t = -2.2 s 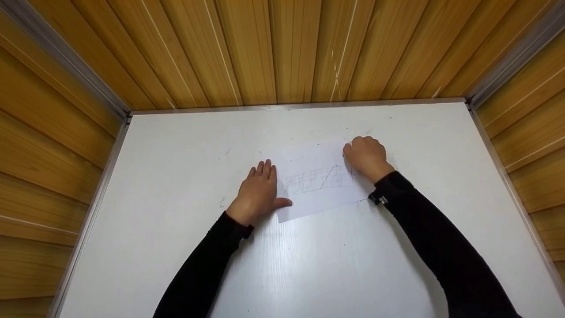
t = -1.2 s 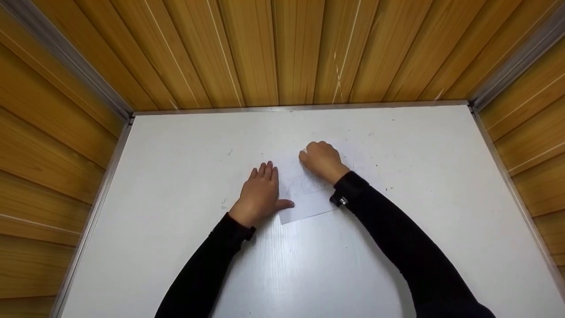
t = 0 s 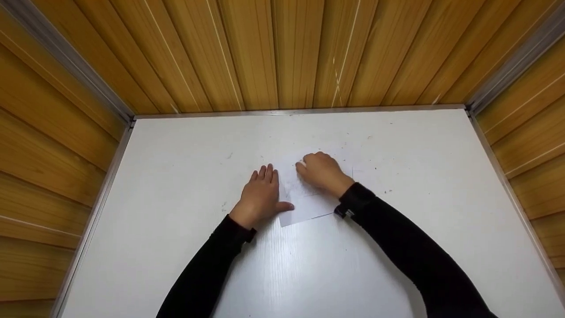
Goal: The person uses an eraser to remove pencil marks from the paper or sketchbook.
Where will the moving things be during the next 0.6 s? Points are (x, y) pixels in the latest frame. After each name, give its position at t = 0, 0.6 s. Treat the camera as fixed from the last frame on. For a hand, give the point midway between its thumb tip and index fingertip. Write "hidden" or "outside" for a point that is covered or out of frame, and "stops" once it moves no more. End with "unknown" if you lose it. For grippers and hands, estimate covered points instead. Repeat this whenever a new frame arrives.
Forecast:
small white eraser: (303, 163) (322, 161)
right hand: (307, 169) (327, 167)

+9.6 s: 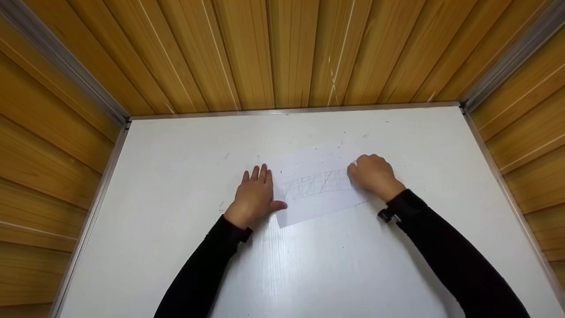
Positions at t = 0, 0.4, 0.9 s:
small white eraser: (355, 163) (314, 168) (281, 174)
right hand: (360, 170) (320, 176) (290, 183)

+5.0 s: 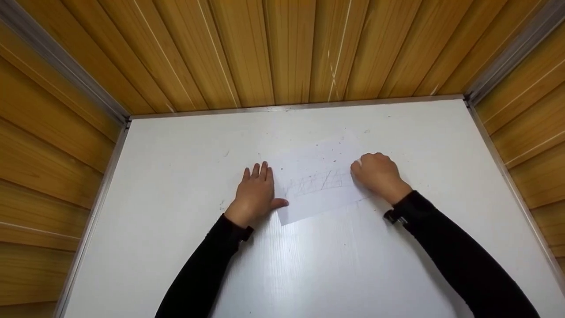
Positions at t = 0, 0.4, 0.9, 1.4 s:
small white eraser: (358, 162) (298, 175) (300, 175) (371, 162)
right hand: (364, 170) (305, 182) (308, 183) (374, 170)

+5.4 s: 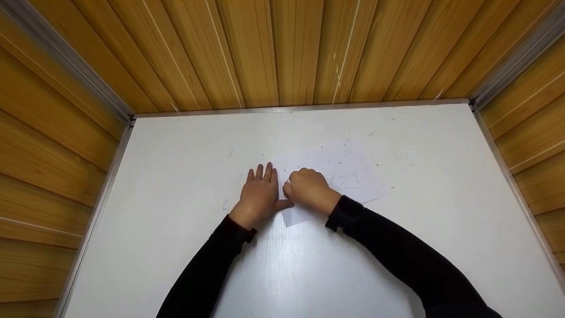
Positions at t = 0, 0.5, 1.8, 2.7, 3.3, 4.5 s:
small white eraser: (288, 182) (358, 170) (313, 176) (356, 167) (290, 186) hidden
right hand: (297, 192) (362, 176) (319, 185) (359, 176) (297, 196) unknown

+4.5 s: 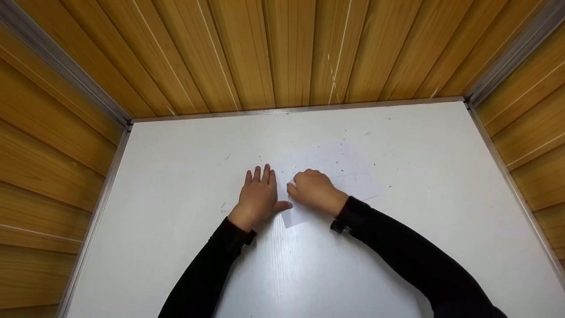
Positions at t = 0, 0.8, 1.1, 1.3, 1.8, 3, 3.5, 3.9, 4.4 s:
small white eraser: hidden (366, 171) (366, 168) (340, 174) (287, 187) (316, 180) (305, 181) (371, 168) (353, 168)

